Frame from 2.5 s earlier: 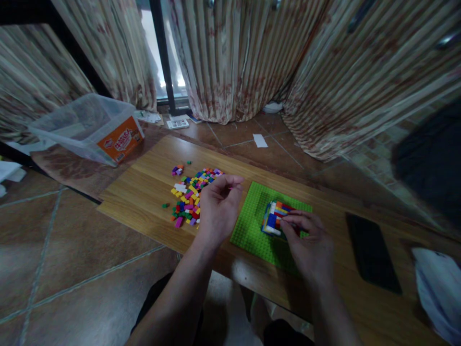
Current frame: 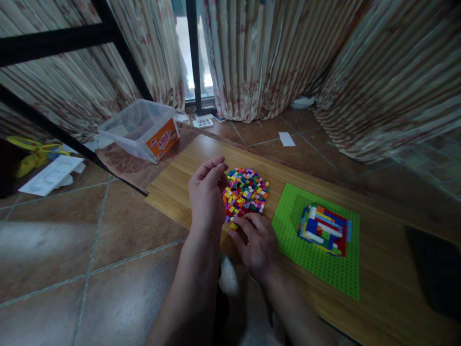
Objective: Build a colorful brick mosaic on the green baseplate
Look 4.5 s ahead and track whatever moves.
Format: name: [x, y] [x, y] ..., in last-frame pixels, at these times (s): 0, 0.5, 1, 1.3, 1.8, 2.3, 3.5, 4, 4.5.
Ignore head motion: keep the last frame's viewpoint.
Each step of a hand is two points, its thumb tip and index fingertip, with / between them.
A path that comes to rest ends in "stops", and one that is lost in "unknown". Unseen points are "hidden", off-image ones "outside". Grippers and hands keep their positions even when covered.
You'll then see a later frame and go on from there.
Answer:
magenta brick: hidden hidden hidden hidden [283, 213] [378, 251] [347, 246] stops
left hand: [227, 165]/[224, 162] [215, 163]/[212, 159] [210, 161]/[207, 158] [213, 161]/[210, 158] [227, 162]/[224, 159] [246, 167]/[243, 162] [247, 167]/[245, 164] [249, 167]/[247, 163] [251, 168]/[248, 165]
right hand: [233, 230]/[233, 220] [251, 220]/[244, 216] [215, 221]/[215, 218] [218, 220]/[216, 220] [280, 220]/[277, 207] [377, 245]/[371, 244] [353, 237]/[345, 243] [350, 238]/[339, 251] [364, 237]/[347, 248]

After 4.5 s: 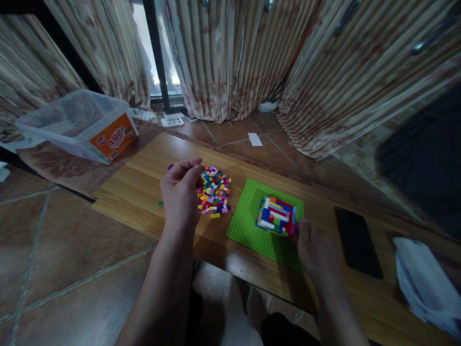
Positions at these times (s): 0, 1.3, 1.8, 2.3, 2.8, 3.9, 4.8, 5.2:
small pale pink brick: hidden hidden hidden hidden [225, 210] [274, 218] stops
right hand: [304, 221]/[295, 232] [258, 220]/[268, 202] [234, 224]/[232, 214] [220, 220]/[218, 217] [222, 222]/[219, 220] [277, 218]/[278, 218] [277, 217]/[277, 220] [283, 215]/[280, 216]

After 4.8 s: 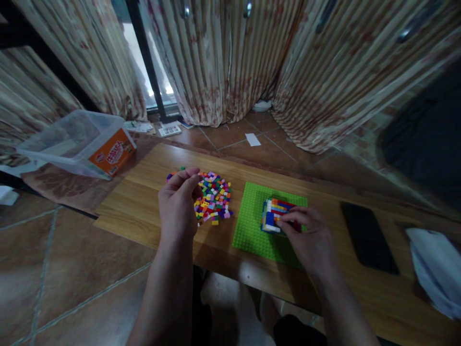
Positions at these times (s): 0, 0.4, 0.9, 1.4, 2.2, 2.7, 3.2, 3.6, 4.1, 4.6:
small bright pink brick: hidden hidden hidden [210, 221] [260, 203] [268, 204] [276, 212] [259, 200] stops
small yellow brick: hidden hidden hidden hidden [255, 205] [265, 208] [273, 215] hidden hidden hidden
left hand: [201, 178]/[199, 173] [199, 177]/[197, 173] [195, 177]/[194, 173] [192, 178]/[191, 173] [253, 200]/[254, 206] [275, 210]/[271, 211] [279, 215]/[279, 217] [262, 203]/[261, 205] stops
right hand: [280, 218]/[280, 221] [285, 216]/[282, 217] [226, 231]/[220, 229] [209, 225]/[214, 218] [257, 209]/[260, 200] [273, 210]/[269, 207] [283, 215]/[276, 213] [298, 220]/[298, 217] [285, 220]/[287, 218] [283, 219]/[285, 220]

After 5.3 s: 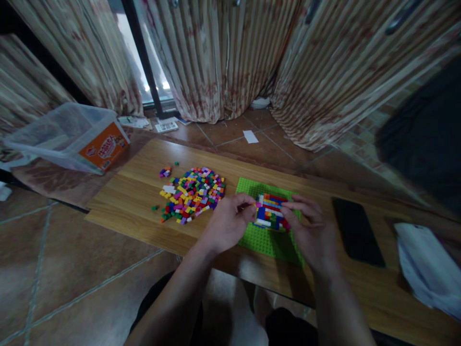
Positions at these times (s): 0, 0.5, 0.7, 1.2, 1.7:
right hand: [282, 210]/[280, 208] [268, 209]/[263, 207] stops

